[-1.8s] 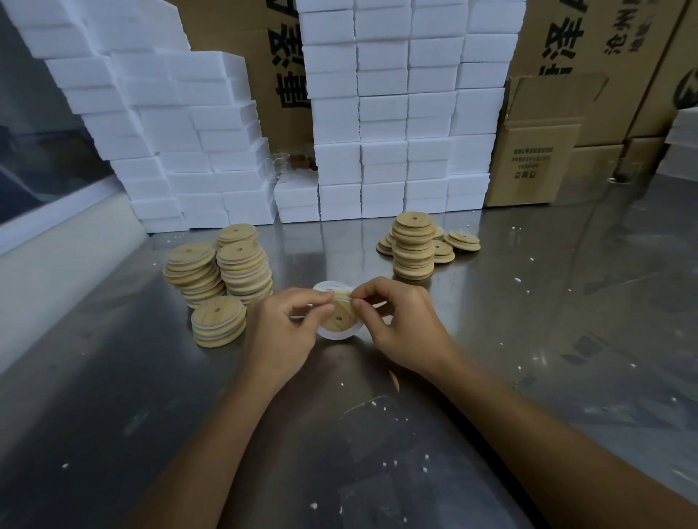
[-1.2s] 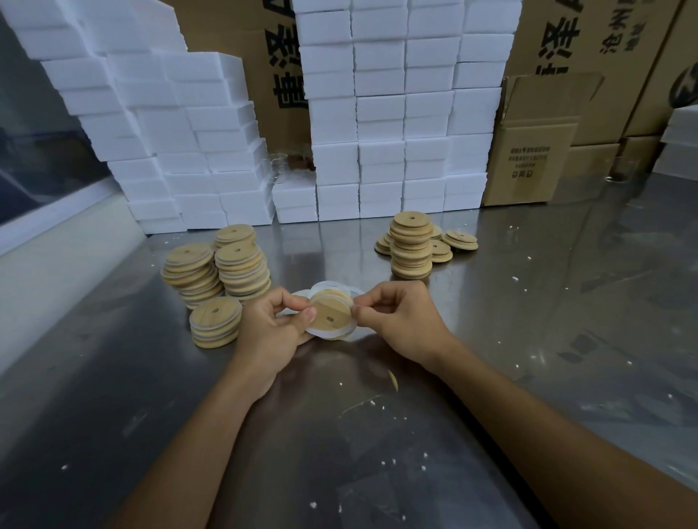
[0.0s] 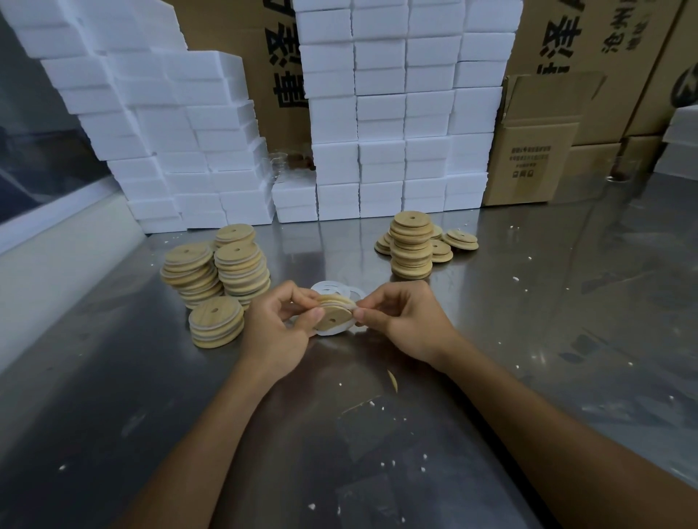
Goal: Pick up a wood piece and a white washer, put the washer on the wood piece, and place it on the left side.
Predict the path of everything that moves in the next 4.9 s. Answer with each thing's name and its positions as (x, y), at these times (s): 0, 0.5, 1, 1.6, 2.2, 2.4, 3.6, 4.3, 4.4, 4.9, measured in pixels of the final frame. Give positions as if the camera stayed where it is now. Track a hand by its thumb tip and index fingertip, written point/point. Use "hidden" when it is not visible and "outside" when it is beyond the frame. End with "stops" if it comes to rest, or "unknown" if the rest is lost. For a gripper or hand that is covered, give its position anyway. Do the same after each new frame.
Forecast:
white ring washer: (334, 319) (340, 311) (345, 311) (338, 311) (339, 310) (336, 308) (341, 313) (340, 312) (341, 303) (339, 316)
left hand: (319, 311)/(317, 312) (321, 307)/(315, 312) (333, 307)/(326, 305) (323, 307)/(314, 306) (324, 309)/(316, 307) (323, 308)/(314, 305) (315, 299)/(320, 302) (304, 301)/(316, 309) (307, 301)/(323, 307) (330, 297)/(334, 300)
right hand: (357, 314)/(359, 312) (358, 300)/(361, 302) (358, 294)/(354, 293) (355, 299)/(356, 299) (359, 301)/(361, 304) (354, 304)/(358, 303) (341, 309)/(338, 288) (341, 318)/(335, 281) (346, 309)/(343, 277) (352, 305)/(334, 284)

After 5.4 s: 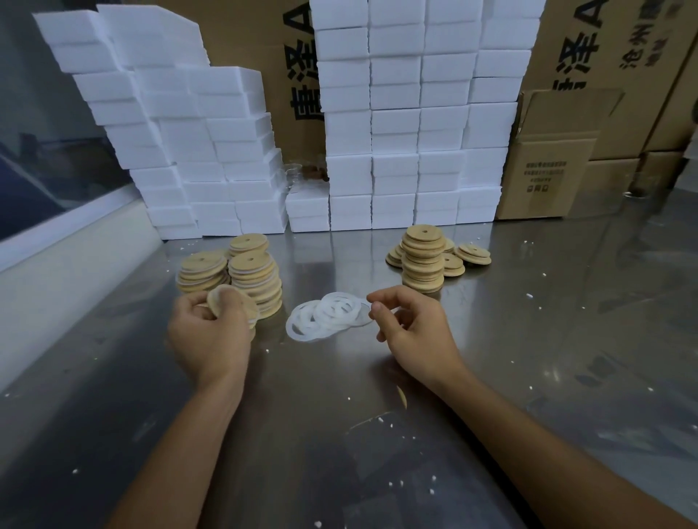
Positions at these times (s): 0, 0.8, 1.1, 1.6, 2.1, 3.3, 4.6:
round wooden lid with hole: (452, 265) (452, 265) (452, 265) (447, 266) (444, 271) (423, 319) (350, 323)
white ring washer: hidden hidden hidden hidden hidden (335, 333) (351, 322)
left hand: (224, 288)/(218, 297) (257, 302)/(252, 301) (346, 337)/(341, 309) (332, 328)/(322, 307) (331, 326)/(322, 311) (316, 304)/(321, 314) (335, 307)/(335, 312)
right hand: (373, 303)/(367, 299) (392, 299)/(383, 294) (443, 294)/(449, 278) (442, 290)/(440, 252) (426, 275)/(448, 268) (412, 276)/(418, 291) (363, 306)/(363, 305)

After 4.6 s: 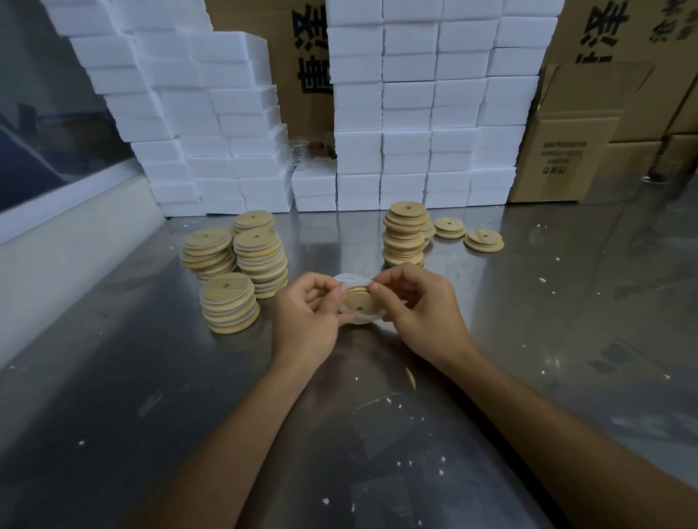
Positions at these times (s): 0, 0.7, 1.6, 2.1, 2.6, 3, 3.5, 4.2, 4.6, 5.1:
left hand: (343, 286)/(343, 291) (337, 289)/(342, 289) (329, 298)/(332, 299) (327, 297)/(330, 299) (328, 303)/(332, 306) (346, 292)/(344, 291) stops
right hand: (372, 286)/(372, 285) (377, 290)/(376, 290) (377, 292)/(377, 293) (377, 294)/(377, 296) (378, 292)/(379, 294) (373, 297)/(371, 293) (366, 299)/(366, 294) (373, 305)/(373, 302) (374, 298)/(375, 300) (378, 304)/(378, 306)

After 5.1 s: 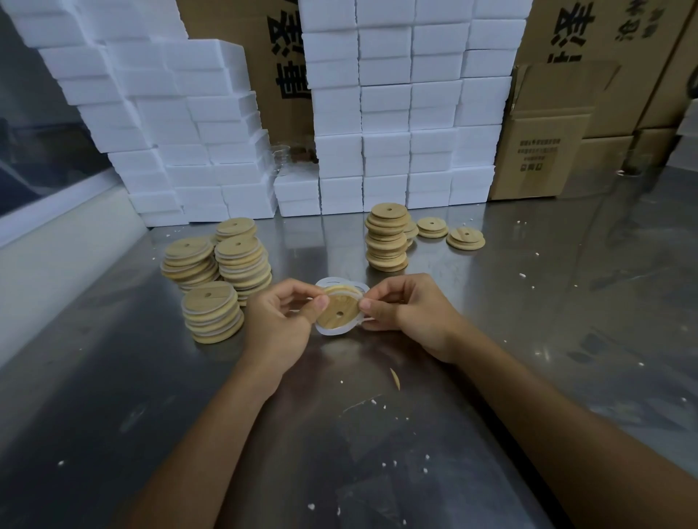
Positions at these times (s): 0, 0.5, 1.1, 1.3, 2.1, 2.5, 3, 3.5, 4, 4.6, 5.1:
round wooden lid with hole: (339, 308) (345, 306) (347, 306) (346, 307) (349, 308) (353, 310) (343, 309) (345, 308) (339, 313) (338, 312) (329, 298)
white ring washer: (339, 312) (345, 308) (348, 308) (347, 309) (350, 308) (353, 310) (343, 309) (345, 308) (339, 313) (338, 312) (329, 298)
left hand: (324, 298)/(325, 295) (324, 311)/(321, 309) (335, 305)/(328, 303) (335, 305)/(327, 305) (341, 312)/(324, 299) (347, 324)/(343, 304) (333, 319)/(333, 302) (352, 316)/(342, 303) (347, 317)/(336, 310) (342, 318)/(335, 309) (332, 300)/(325, 293)
right hand: (361, 307)/(361, 309) (365, 297)/(365, 295) (360, 291)/(359, 289) (361, 287)/(362, 285) (361, 289)/(360, 286) (370, 287)/(365, 288) (365, 292)/(364, 290) (364, 289)/(359, 288) (359, 291)/(355, 291) (350, 288)/(359, 298) (349, 302)/(355, 291)

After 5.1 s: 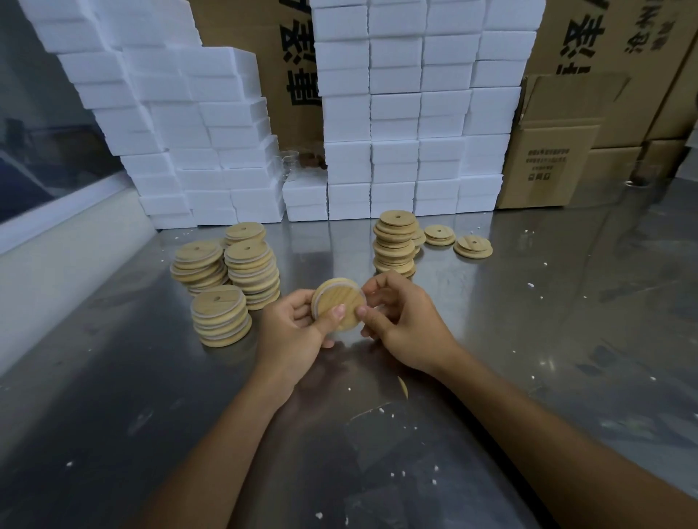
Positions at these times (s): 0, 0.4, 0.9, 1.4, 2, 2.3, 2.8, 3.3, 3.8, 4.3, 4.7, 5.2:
round wooden lid with hole: (338, 304) (315, 281) (219, 288) stops
white ring washer: (338, 304) (315, 281) (219, 289) stops
round wooden lid with hole: (397, 219) (397, 219) (397, 219) (397, 219) (397, 219) (397, 219) (391, 219) (395, 218) (395, 255) (402, 276) (370, 294) (351, 320)
white ring washer: hidden hidden hidden hidden hidden hidden hidden hidden (326, 306) (332, 309) (346, 319) (349, 311)
left hand: (341, 306)/(334, 299) (304, 277)/(303, 294) (196, 280)/(195, 287) (251, 274)/(243, 295) (325, 323)/(323, 323) (317, 323)/(322, 323) (340, 316)/(336, 296) (335, 314)/(333, 317) (338, 314)/(341, 304) (320, 306)/(321, 312) (322, 297)/(332, 300) (339, 300)/(341, 305)
right hand: (358, 309)/(364, 297) (378, 284)/(379, 287) (393, 276)/(390, 283) (414, 276)/(412, 275) (388, 265)/(431, 226) (381, 255)/(416, 211) (378, 232)/(396, 208) (383, 231)/(401, 216) (379, 267)/(399, 246) (389, 276)/(395, 269) (375, 290)/(358, 286) (350, 294)/(349, 304)

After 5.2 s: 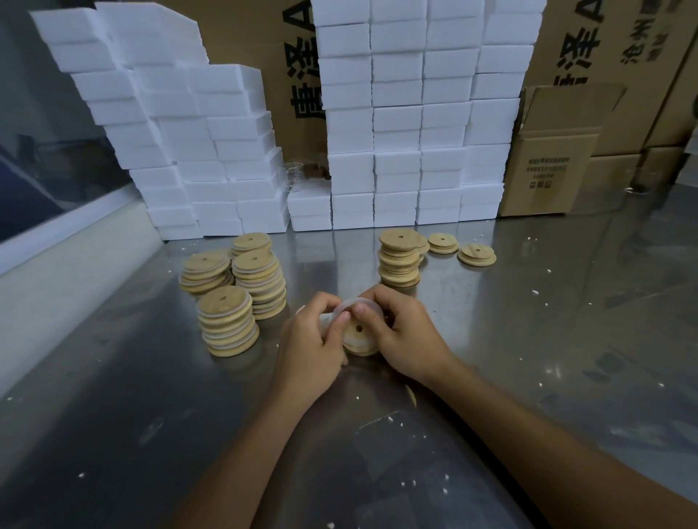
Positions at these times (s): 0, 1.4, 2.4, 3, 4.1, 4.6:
round wooden lid with hole: (359, 328) (352, 316) (350, 317) stops
left hand: (345, 309)/(347, 314) (329, 306)/(331, 309) (324, 317)/(327, 325) (324, 309)/(325, 313) (335, 308)/(336, 310) (331, 304)/(329, 309)
right hand: (357, 303)/(355, 312) (366, 298)/(367, 298) (365, 304)/(363, 303) (357, 308)/(358, 304) (357, 312)/(356, 310) (365, 309)/(366, 312)

